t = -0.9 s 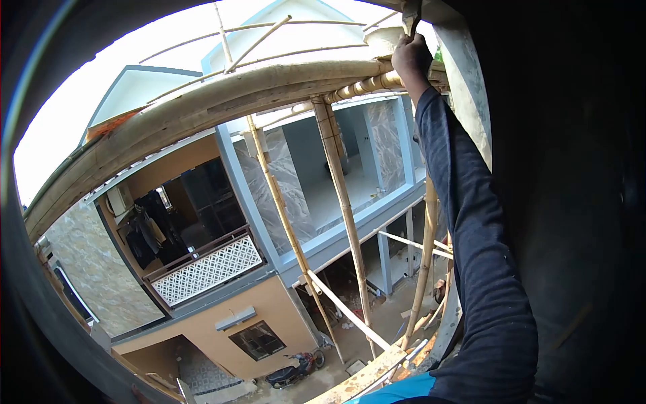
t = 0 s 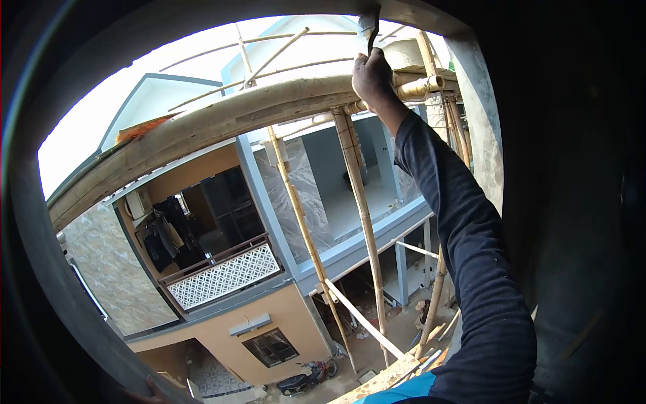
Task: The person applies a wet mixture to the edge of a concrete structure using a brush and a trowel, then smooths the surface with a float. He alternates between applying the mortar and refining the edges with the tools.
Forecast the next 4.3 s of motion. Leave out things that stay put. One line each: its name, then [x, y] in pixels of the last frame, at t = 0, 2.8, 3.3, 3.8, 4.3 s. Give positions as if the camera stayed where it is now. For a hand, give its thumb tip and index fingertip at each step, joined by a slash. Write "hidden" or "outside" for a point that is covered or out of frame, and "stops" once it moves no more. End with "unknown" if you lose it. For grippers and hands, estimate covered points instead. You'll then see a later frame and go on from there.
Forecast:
small paint brush: [368, 32] [458, 381] hidden hidden hidden
dark rectangular plastering float: hidden hidden hidden [409, 366] [323, 331]

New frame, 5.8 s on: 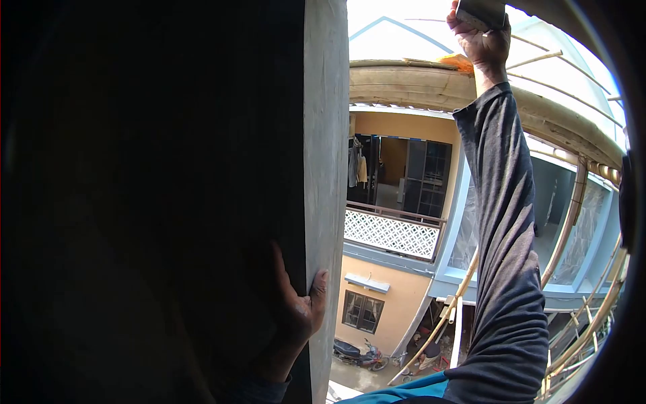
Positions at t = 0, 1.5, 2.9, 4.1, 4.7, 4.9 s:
dark rectangular plastering float: [481, 12] [519, 37] [559, 31] [390, 4] hidden hidden
right hand: [496, 6]/outside [539, 41]/[508, 24] [527, 27]/[572, 41] [364, 17]/outside unknown

